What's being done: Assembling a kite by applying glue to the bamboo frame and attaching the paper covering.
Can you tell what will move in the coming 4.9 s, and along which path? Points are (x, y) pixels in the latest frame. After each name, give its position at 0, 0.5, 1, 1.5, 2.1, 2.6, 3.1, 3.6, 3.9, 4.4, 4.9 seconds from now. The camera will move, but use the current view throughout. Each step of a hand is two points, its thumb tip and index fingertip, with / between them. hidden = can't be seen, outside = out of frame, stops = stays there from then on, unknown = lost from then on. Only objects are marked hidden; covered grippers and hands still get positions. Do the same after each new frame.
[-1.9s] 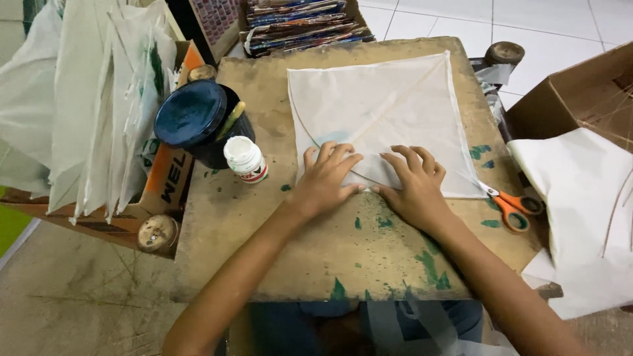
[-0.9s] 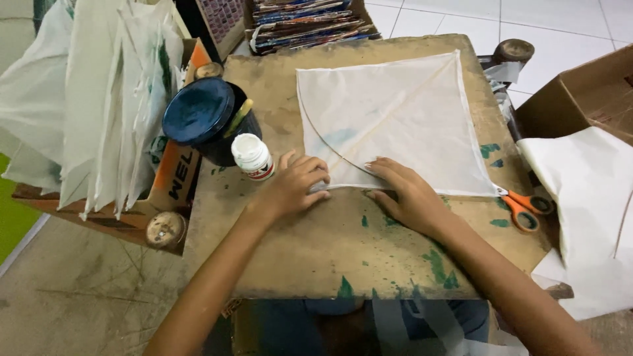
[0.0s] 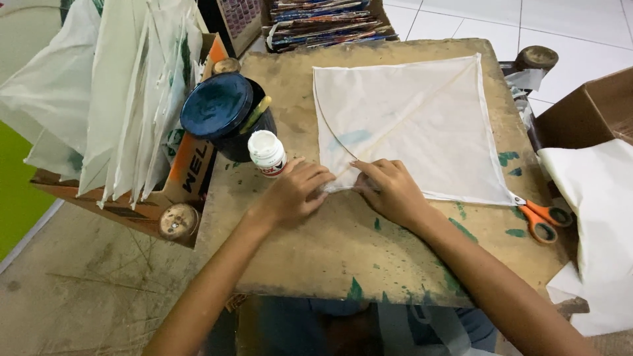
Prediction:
left hand: (327, 197)/(334, 180) (315, 197)/(327, 174) (325, 206)/(341, 181) (342, 209)/(341, 194) (340, 203)/(339, 186) (323, 205)/(330, 184) (327, 207)/(329, 168) (321, 194)/(330, 184) (327, 201)/(322, 185) (323, 196)/(321, 193) (323, 194)/(326, 168)
right hand: (357, 188)/(353, 163) (353, 187)/(351, 164) (355, 195)/(340, 171) (354, 198)/(341, 173) (349, 195)/(340, 172) (350, 198)/(338, 172) (356, 183)/(342, 168) (353, 186)/(340, 170) (352, 191)/(339, 174) (352, 190)/(343, 170) (364, 189)/(374, 149)

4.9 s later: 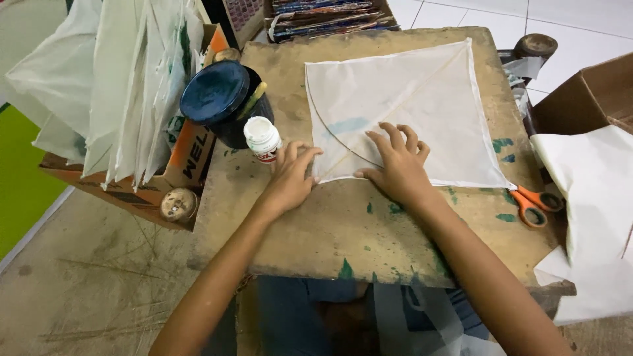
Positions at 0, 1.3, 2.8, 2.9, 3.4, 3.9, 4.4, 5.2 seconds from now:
left hand: (318, 179)/(321, 155) (353, 169)/(347, 139) (315, 175)/(319, 153) (313, 172)/(318, 152) (317, 175)/(321, 149) (314, 175)/(320, 141) (320, 169)/(323, 143) (337, 172)/(340, 156)
right hand: (358, 175)/(368, 136) (366, 169)/(372, 138) (330, 180)/(326, 148) (328, 180)/(326, 148) (330, 182)/(327, 148) (331, 180)/(329, 145) (335, 169)/(335, 142) (371, 161)/(370, 135)

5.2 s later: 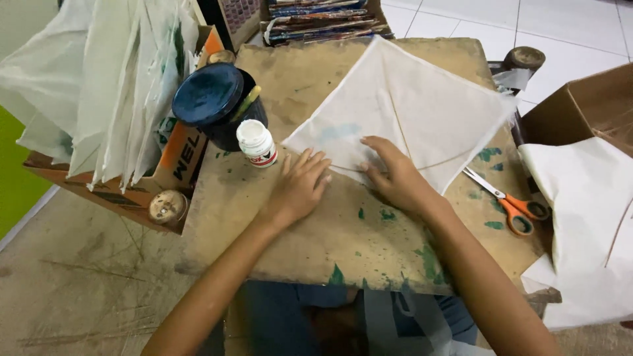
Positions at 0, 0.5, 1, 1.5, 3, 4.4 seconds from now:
white kite with bamboo frame: (399, 117) (401, 125) (391, 127) (379, 118) (379, 118) (406, 130)
small white glue jar: (257, 144) (257, 144) (257, 144) (254, 143) (286, 168) (256, 148)
left hand: (328, 177)/(332, 162) (309, 173)/(318, 158) (278, 156)/(291, 146) (231, 144)/(232, 128) (279, 150)/(288, 132) (314, 148)/(320, 140)
right hand: (363, 168)/(362, 142) (365, 179)/(352, 160) (335, 173)/(323, 154) (268, 160)/(250, 134) (303, 200)/(293, 178) (400, 177)/(394, 150)

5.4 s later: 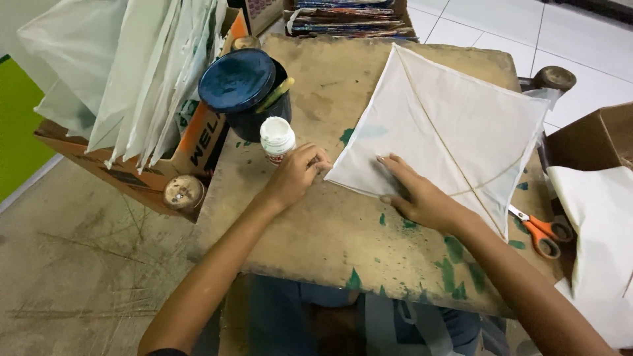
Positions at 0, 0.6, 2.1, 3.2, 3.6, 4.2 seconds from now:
white kite with bamboo frame: (440, 140) (435, 137) (467, 170) stops
left hand: (330, 161)/(325, 168) (316, 157)/(313, 164) (310, 160)/(325, 143) (324, 172)/(340, 150) stops
right hand: (384, 203)/(379, 162) (343, 174)/(334, 152) (342, 177)/(341, 154) (337, 182)/(342, 154) (357, 209)/(363, 176) (336, 188)/(343, 159)

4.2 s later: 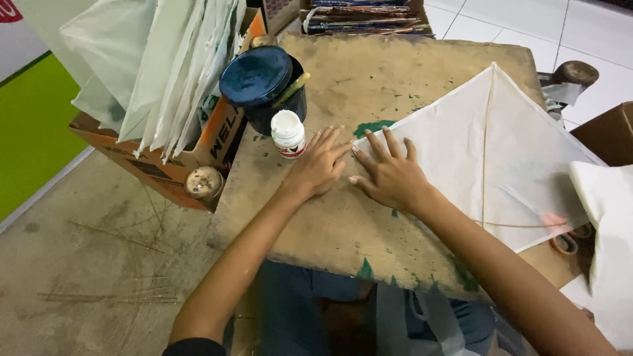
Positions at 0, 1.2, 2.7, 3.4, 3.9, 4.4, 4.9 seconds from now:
small white glue jar: (289, 134) (289, 134) (311, 158) (314, 156) (299, 146) stops
left hand: (339, 161)/(353, 143) (345, 157)/(352, 136) (295, 132)/(309, 133) (292, 131)/(310, 131) (285, 132)/(289, 116) (378, 158)/(372, 169) (366, 172)/(384, 168)
right hand: (349, 180)/(356, 153) (400, 195)/(401, 161) (331, 189)/(320, 174) (344, 178)/(330, 158) (377, 164)/(358, 146) (400, 212)/(398, 189) (392, 217)/(394, 184)

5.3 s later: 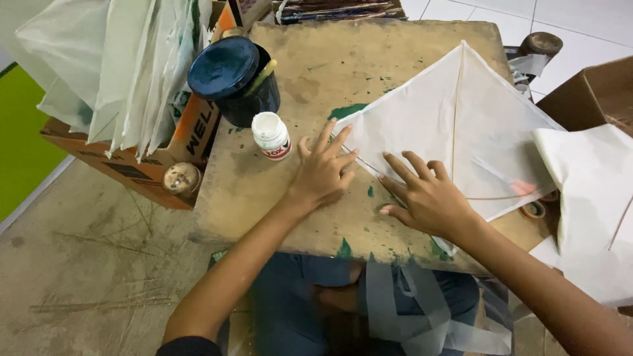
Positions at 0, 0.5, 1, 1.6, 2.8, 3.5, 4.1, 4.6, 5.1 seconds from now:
small white glue jar: (271, 136) (271, 136) (271, 136) (271, 136) (271, 136) (270, 136) (296, 146) (295, 147) (274, 141)
left hand: (345, 169)/(357, 156) (344, 170)/(359, 150) (344, 171)/(359, 152) (346, 172)/(358, 156) (342, 148)/(344, 133) (245, 128)/(256, 124) (280, 124)/(299, 127) (279, 125)/(297, 127) (226, 109)/(220, 98)
right hand: (377, 213)/(379, 178) (383, 202)/(381, 162) (369, 191)/(366, 158) (385, 201)/(382, 169) (402, 200)/(401, 157) (277, 154)/(269, 127) (318, 177)/(312, 159) (321, 179)/(310, 158) (375, 184)/(364, 156)

